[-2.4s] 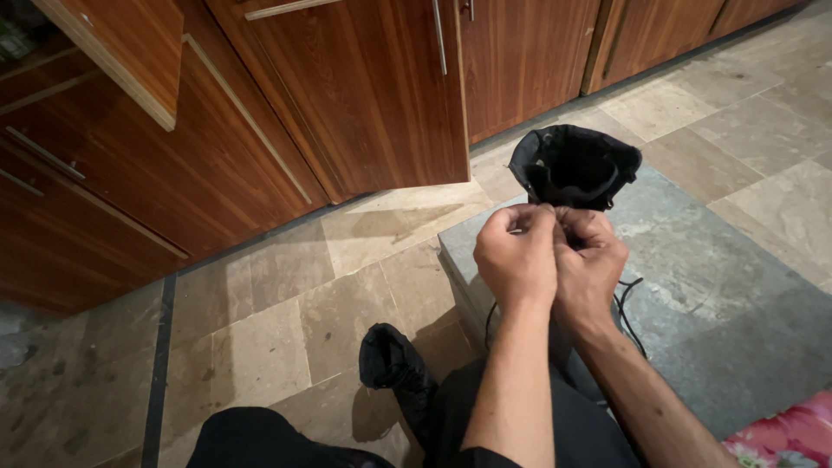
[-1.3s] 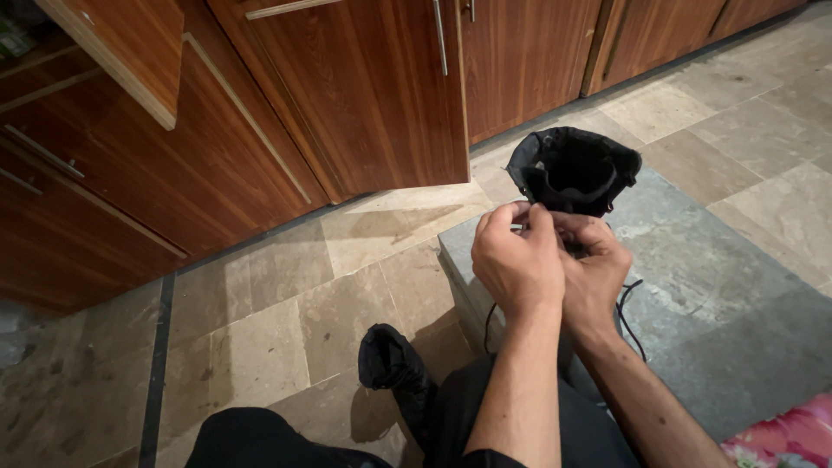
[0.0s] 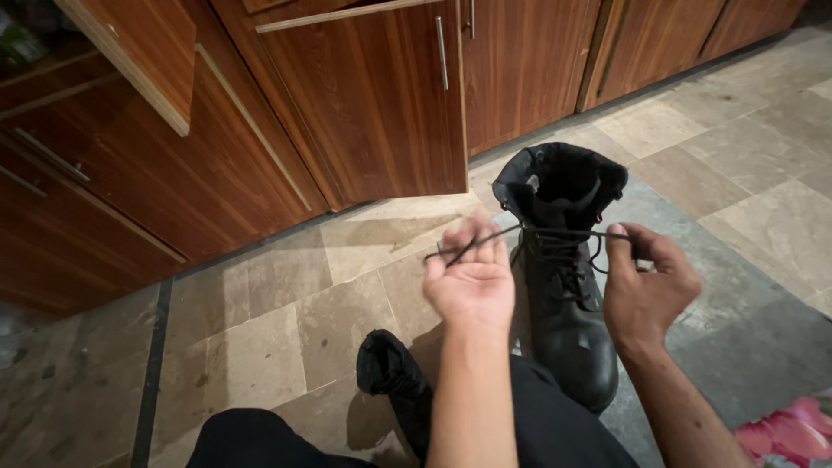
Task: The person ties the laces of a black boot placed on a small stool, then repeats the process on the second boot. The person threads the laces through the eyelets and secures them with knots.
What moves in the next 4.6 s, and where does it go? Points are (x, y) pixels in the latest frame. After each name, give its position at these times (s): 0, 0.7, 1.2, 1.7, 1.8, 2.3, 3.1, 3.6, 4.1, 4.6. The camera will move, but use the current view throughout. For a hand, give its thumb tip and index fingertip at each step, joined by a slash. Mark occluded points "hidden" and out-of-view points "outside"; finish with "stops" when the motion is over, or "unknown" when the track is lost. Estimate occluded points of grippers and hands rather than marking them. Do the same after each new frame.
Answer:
black boot lace: (556, 235) (551, 240) (543, 242) (530, 235) (528, 234) (528, 236) (570, 240) (570, 245) (561, 230) (567, 253)
left hand: (434, 255)/(454, 241) (446, 233)/(467, 220) (450, 244)/(483, 274) (475, 227)/(491, 239) (457, 232)/(473, 240) (475, 265)/(470, 245) (550, 233)/(552, 229) (586, 250)/(592, 233) (477, 227)/(491, 233) (608, 264)/(608, 259)
right hand: (620, 228)/(623, 228) (599, 243)/(604, 238) (565, 249)/(574, 234) (524, 252)/(536, 244) (523, 248)/(534, 241) (540, 250)/(535, 257) (640, 251)/(641, 276) (602, 251)/(611, 282) (699, 223)/(685, 246) (617, 253)/(620, 285)

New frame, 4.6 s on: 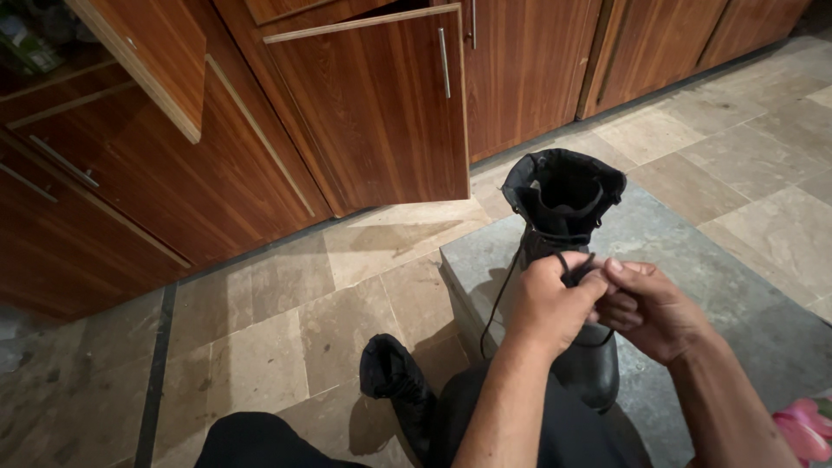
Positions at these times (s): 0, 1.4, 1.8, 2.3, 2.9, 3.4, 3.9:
black boot lace: (566, 260) (611, 321) (602, 312) (601, 285) (601, 279) (600, 303) (600, 300)
left hand: (606, 270)/(606, 265) (609, 214)/(599, 224) (590, 216)/(582, 232) (590, 214)/(582, 225) (588, 216)/(581, 224) stops
right hand: (614, 260)/(618, 291) (619, 244)/(612, 241) (598, 237)/(594, 234) (594, 239)/(588, 238) (598, 234)/(591, 239) (596, 236)/(595, 232) (600, 237)/(595, 226)

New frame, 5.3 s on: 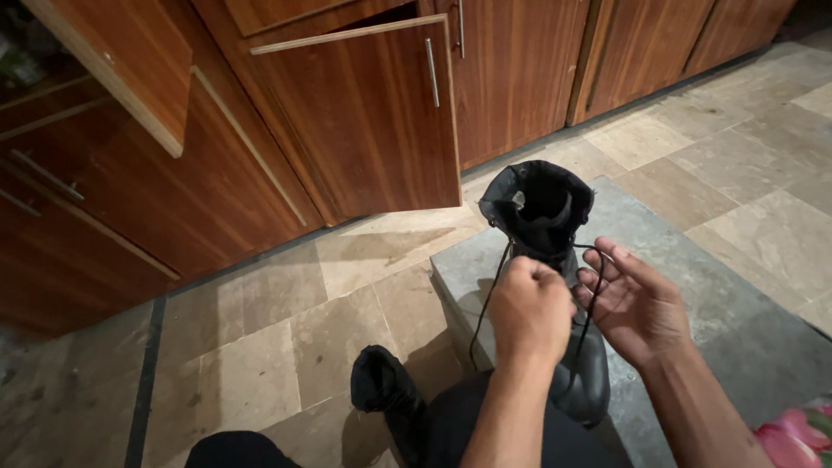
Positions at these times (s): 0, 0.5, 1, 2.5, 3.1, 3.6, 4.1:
black boot lace: (572, 252) (573, 265) (564, 258) (544, 248) (556, 255) stops
left hand: (549, 272)/(554, 280) (554, 263)/(567, 249) (564, 279)/(552, 272) (478, 232)/(488, 237) (599, 272)/(603, 295) (649, 327)/(640, 361) (516, 256)/(512, 299)
right hand: (619, 253)/(603, 245) (579, 266)/(566, 255) (608, 257)/(593, 253) (574, 267)/(562, 267) (586, 262)/(574, 267) (584, 259)/(579, 263) (704, 241)/(687, 253)

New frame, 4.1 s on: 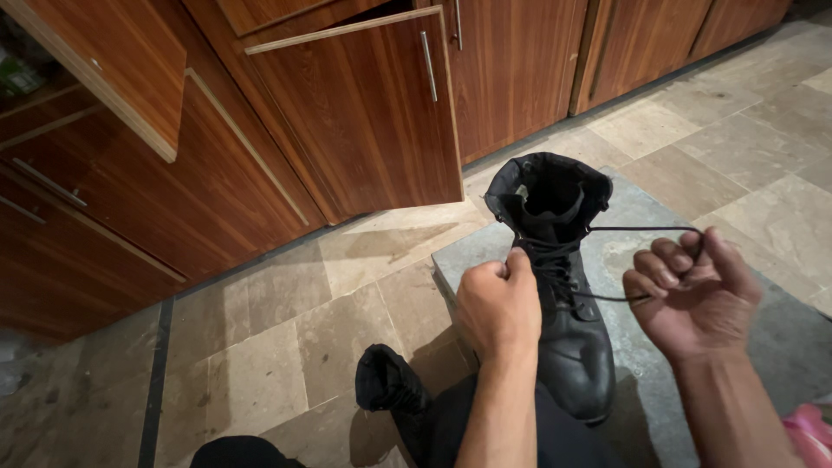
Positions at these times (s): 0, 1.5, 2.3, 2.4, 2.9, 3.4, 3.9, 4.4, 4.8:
black boot lace: (556, 252) (555, 264) (556, 255) (557, 255) (582, 245) (568, 232) (576, 241) (576, 247) (578, 252)
left hand: (519, 252)/(516, 296) (511, 214)/(499, 217) (624, 294)/(620, 306) (617, 299)/(615, 308) (587, 248)/(588, 277) (535, 223)/(544, 255) (551, 229)/(556, 261) (566, 239)/(567, 261) (575, 243)/(570, 261)
right hand: (713, 232)/(695, 245) (596, 210)/(608, 200) (628, 232)/(613, 212) (628, 234)/(616, 217) (619, 250)/(610, 232) (654, 231)/(662, 218) (637, 235)/(632, 240) (585, 257)/(579, 255) (622, 254)/(638, 224)

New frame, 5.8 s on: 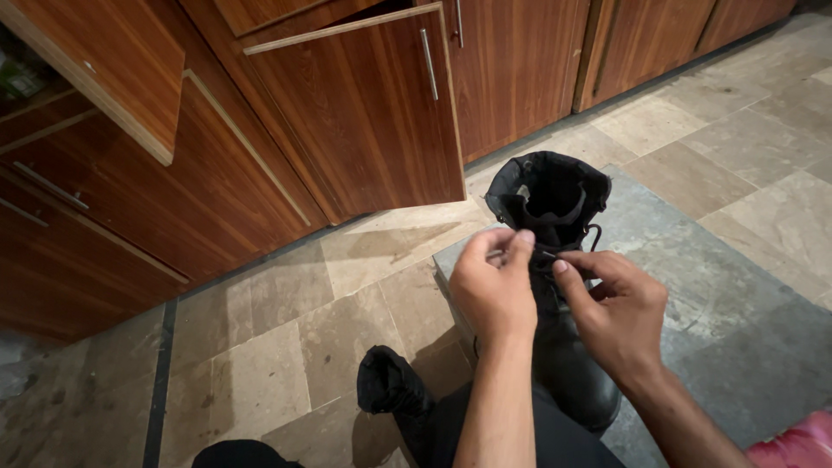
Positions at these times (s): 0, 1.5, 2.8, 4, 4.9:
black boot lace: (553, 256) (513, 236) (527, 236) (526, 238) (519, 237)
left hand: (526, 234)/(513, 234) (494, 218)/(505, 225) (513, 213)/(504, 218) (468, 220)/(471, 226) (373, 258)/(416, 264)
right hand: (563, 266)/(566, 256) (514, 231)/(512, 229) (513, 231)/(520, 217) (547, 231)/(552, 236) (546, 238)/(558, 241)

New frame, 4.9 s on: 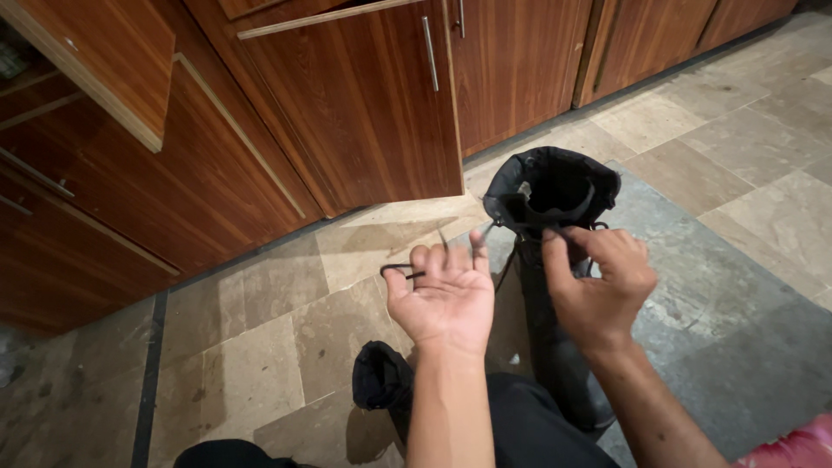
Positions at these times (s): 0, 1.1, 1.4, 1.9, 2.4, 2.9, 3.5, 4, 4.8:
black boot lace: (526, 234) (523, 235) (521, 234) (491, 239) (487, 228) (510, 223) (540, 245) (574, 258) (571, 262)
left hand: (371, 254)/(417, 261) (503, 238)/(484, 219) (477, 232)/(464, 228) (409, 242)/(440, 242) (413, 260)/(426, 265) (446, 270)/(443, 260) (493, 250)/(507, 283) (564, 242)/(550, 223) (597, 246)/(592, 243)
right hand: (553, 235)/(566, 238) (557, 235)/(567, 235) (550, 237)/(558, 235) (543, 242)/(555, 230) (493, 239)/(522, 252) (527, 234)/(541, 233) (578, 242)/(565, 244) (617, 258)/(595, 255) (629, 263)/(614, 255)

